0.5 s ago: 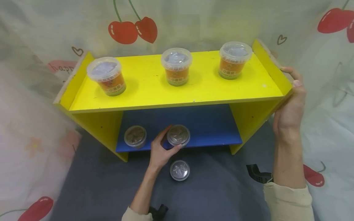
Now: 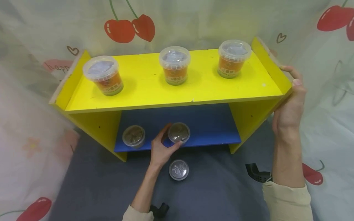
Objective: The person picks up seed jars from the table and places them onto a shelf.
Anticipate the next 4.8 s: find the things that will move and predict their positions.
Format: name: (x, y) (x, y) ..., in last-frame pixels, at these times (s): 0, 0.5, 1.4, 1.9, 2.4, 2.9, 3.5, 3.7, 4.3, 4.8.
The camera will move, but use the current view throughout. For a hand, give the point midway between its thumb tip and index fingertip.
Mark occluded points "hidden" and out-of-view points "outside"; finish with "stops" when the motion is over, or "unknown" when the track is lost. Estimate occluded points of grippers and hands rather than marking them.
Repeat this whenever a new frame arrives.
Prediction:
left hand: (176, 132) (176, 132) (165, 140) (165, 150) (167, 159) (169, 163) (175, 168) (175, 168) (177, 167) (179, 165)

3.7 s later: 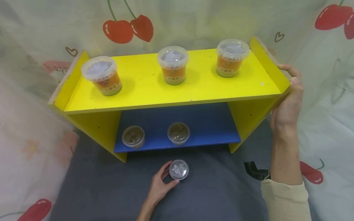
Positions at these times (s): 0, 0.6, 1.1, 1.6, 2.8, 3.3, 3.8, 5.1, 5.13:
clear lidded seed jar: (179, 170) (180, 169) (181, 167) (185, 167) (204, 160) (212, 154) (216, 142) (222, 131) (222, 131)
left hand: (175, 168) (177, 167) (179, 165) (183, 164) (201, 157) (208, 151) (212, 141) (219, 130) (219, 130)

